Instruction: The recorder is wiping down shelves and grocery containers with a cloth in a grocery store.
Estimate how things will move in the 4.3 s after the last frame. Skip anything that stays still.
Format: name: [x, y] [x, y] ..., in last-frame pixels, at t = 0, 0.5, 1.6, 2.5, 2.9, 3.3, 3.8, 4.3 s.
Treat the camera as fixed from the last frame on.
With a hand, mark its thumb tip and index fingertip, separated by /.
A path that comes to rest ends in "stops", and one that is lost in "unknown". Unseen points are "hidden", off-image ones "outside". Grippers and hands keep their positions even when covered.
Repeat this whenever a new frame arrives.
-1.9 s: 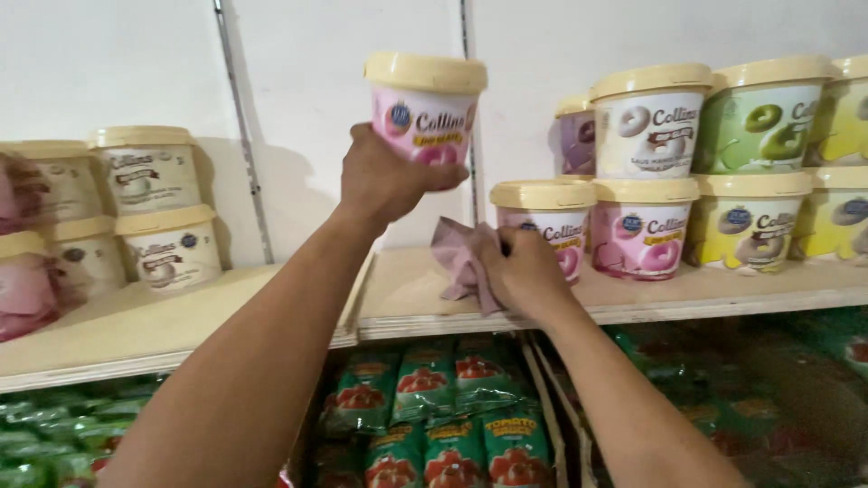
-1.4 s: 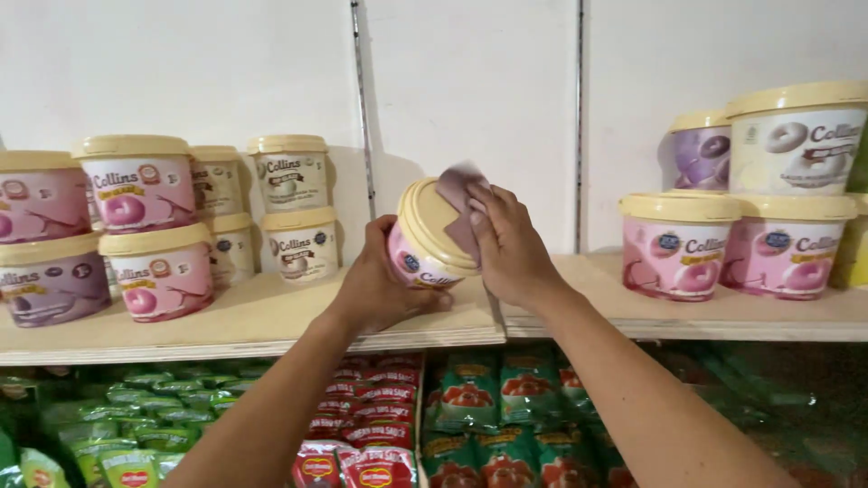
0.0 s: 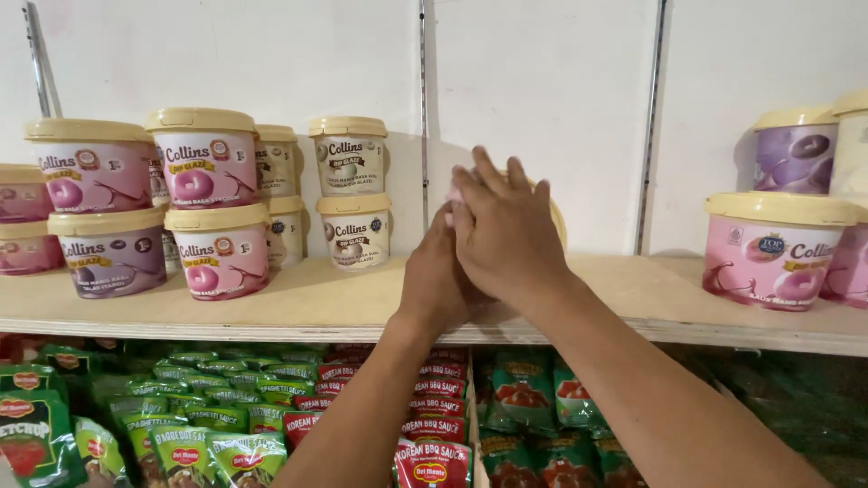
pink Collins dip glaze tub: [505, 228] [499, 225] [525, 225] [443, 160] [492, 256] [449, 259] [401, 253] [324, 245]
mauve cleaning cloth: [457, 206] [473, 193] [600, 215] [584, 202] [546, 216] [516, 227] [455, 248] [373, 256]
left hand: [504, 262]/[467, 196] [505, 263]/[459, 192] [531, 212]/[523, 210] [483, 151]/[400, 150] [518, 273]/[495, 219] [470, 265]/[445, 224] [310, 282]/[301, 254] [324, 304]/[320, 284]
right hand: [454, 205]/[452, 178] [469, 212]/[454, 193] [605, 207]/[587, 177] [610, 223]/[604, 173] [533, 210]/[500, 216] [495, 234]/[500, 199] [405, 290]/[461, 196] [333, 280]/[358, 261]

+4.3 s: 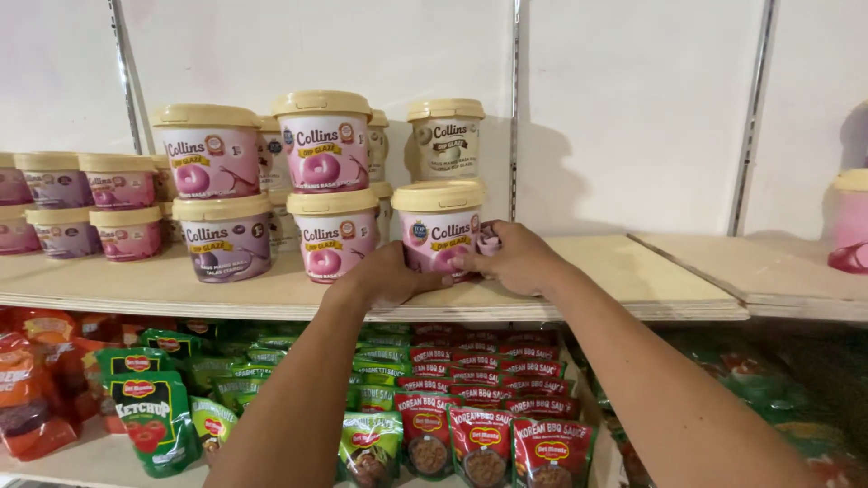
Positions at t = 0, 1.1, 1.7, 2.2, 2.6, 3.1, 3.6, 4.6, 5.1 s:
mauve cleaning cloth: [488, 240] [492, 249] [450, 279] [653, 256] [599, 253] [751, 264] [713, 220] [698, 245] [592, 238]
left hand: [447, 287]/[430, 268] [441, 282]/[422, 251] [444, 258]/[424, 253] [428, 239]/[411, 252] [409, 227]/[396, 240] [645, 252]/[611, 260] [643, 260]/[596, 259] [642, 267]/[601, 273] [623, 268]/[605, 262]
right hand: [454, 264]/[467, 246] [454, 257]/[466, 248] [461, 283]/[439, 276] [653, 253]/[650, 247] [639, 248]/[602, 221] [749, 273]/[742, 247] [744, 201]/[714, 193] [690, 246]/[701, 252] [585, 222]/[574, 240]

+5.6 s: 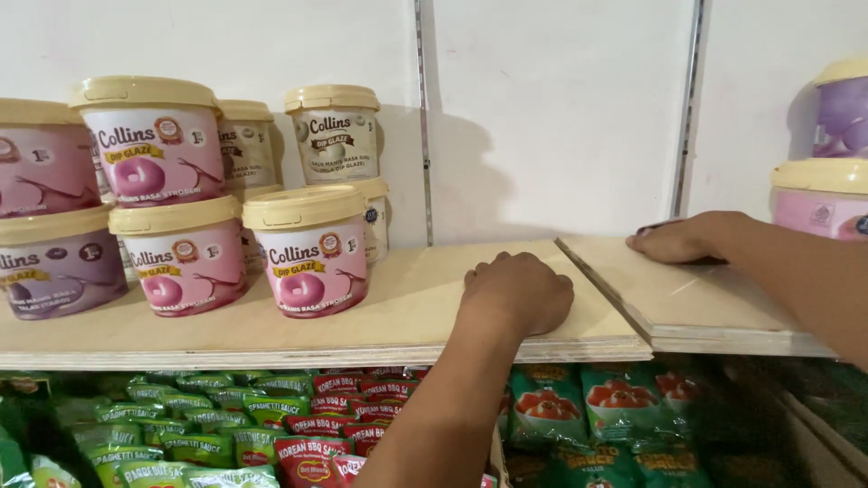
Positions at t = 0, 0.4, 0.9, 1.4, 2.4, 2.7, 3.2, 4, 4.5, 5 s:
mauve cleaning cloth: [654, 229] [584, 244] [624, 251] [639, 256] [563, 237] [553, 240] [656, 238] [611, 237] [708, 265] [608, 250]
left hand: [555, 280]/[529, 284] [544, 283]/[533, 289] [530, 277]/[524, 287] [526, 278]/[523, 287] [449, 229]/[431, 254] [449, 232]/[432, 268] [459, 245]/[432, 270] [467, 281]/[435, 269] [482, 270]/[462, 254] [622, 298]/[620, 287]
right hand: [625, 242]/[633, 248] [601, 265]/[575, 260] [656, 263]/[663, 259] [673, 245]/[665, 255] [561, 262]/[564, 259] [543, 244]/[571, 255] [676, 194]/[648, 222] [622, 214]/[603, 218] [705, 230]/[672, 268] [644, 265]/[646, 266]

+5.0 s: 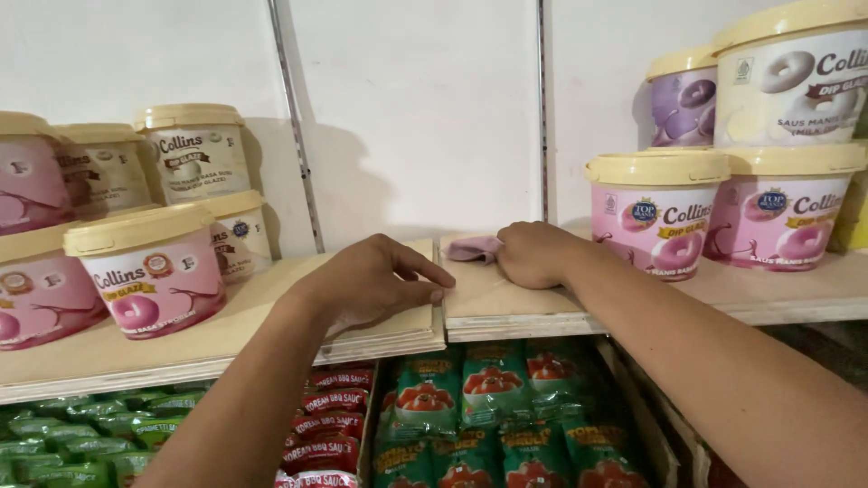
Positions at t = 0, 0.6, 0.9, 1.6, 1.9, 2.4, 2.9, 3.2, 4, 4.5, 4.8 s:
mauve cleaning cloth: [473, 248] [473, 248] [473, 248] [469, 249] [470, 246] [470, 248] [471, 248] [470, 246] [491, 244] stops
left hand: [439, 294]/[447, 284] [442, 290]/[437, 288] [435, 286]/[455, 271] [453, 287]/[428, 297] [437, 283]/[404, 302] [451, 272]/[419, 282] [425, 226]/[392, 255] [387, 265]/[385, 243] [431, 229]/[413, 253] [430, 252]/[411, 249] [449, 225]/[419, 234]
right hand: [501, 259]/[510, 260] [502, 258]/[509, 254] [501, 258]/[512, 257] [496, 258]/[509, 257] [496, 254]/[511, 259] [499, 258]/[507, 264] [491, 250]/[506, 253] [500, 256]/[509, 257] [509, 262]/[499, 257] [515, 263]/[496, 263] [522, 258]/[485, 255]

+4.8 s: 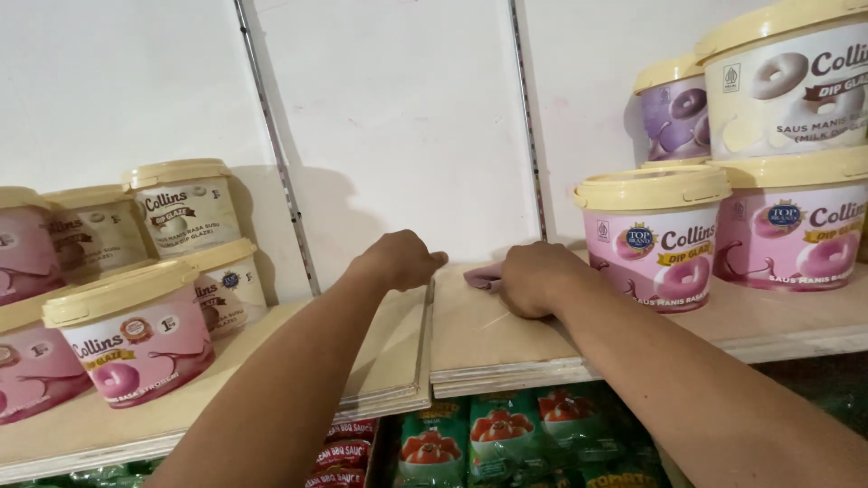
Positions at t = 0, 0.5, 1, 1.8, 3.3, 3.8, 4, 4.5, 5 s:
mauve cleaning cloth: [484, 277] [486, 276] [468, 277] [481, 311] [481, 276] stops
left hand: [439, 257]/[410, 268] [404, 257]/[397, 267] [426, 301]/[413, 313] [370, 308]/[353, 308] [430, 311]/[401, 311] [421, 309]/[425, 306] [428, 310]/[435, 300] [428, 299]/[430, 298] [421, 270]/[404, 284]
right hand: [515, 289]/[477, 287] [515, 291]/[516, 290] [506, 292]/[507, 285] [466, 282]/[464, 301] [504, 282]/[511, 292] [507, 285]/[508, 291] [504, 282]/[503, 288] [509, 285]/[514, 291] [504, 286]/[512, 291]

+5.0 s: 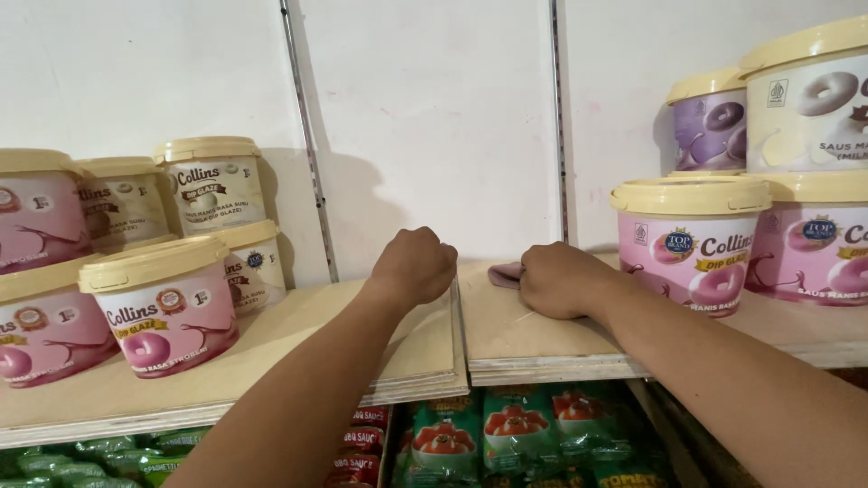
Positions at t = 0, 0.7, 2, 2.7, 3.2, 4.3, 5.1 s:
mauve cleaning cloth: [506, 274] [505, 274] [524, 259] [392, 385] [650, 194] [463, 203] [514, 242]
pink Collins dip glaze tub: [688, 247] [688, 247] [688, 247] [688, 247] [688, 247] [450, 233] [435, 254]
left hand: [445, 262]/[426, 275] [459, 304]/[445, 309] [409, 284]/[394, 295] [378, 240]/[375, 255] [660, 296]/[578, 248] [505, 284]/[406, 178] [464, 292]/[391, 217]
right hand: [529, 282]/[535, 288] [530, 282]/[536, 286] [550, 232]/[533, 257] [400, 344]/[399, 367] [691, 158]/[687, 179] [502, 231]/[500, 175] [469, 252]/[484, 219]

